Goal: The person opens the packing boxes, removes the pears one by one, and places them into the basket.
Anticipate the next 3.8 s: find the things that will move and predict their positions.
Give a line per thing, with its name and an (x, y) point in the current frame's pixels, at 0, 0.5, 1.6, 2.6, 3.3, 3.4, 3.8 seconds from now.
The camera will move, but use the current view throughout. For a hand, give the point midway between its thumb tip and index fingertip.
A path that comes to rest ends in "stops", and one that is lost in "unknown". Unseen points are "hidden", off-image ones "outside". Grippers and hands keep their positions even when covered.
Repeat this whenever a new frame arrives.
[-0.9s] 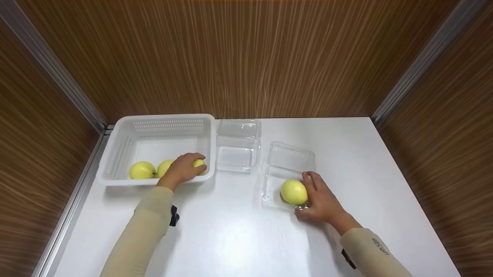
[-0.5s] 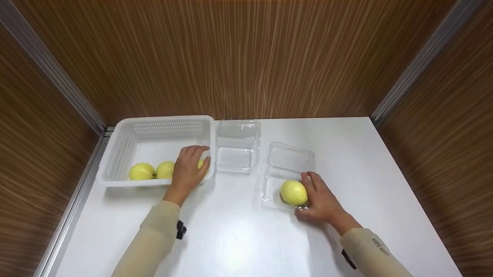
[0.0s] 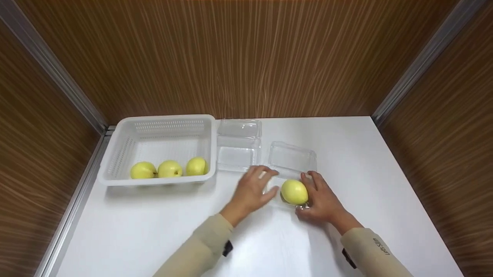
yellow pear: (293, 192) (294, 191) (294, 192) (294, 191) (289, 183) (282, 177) (238, 151)
left hand: (281, 178) (306, 189) (308, 192) (307, 190) (301, 183) (295, 178) (252, 149)

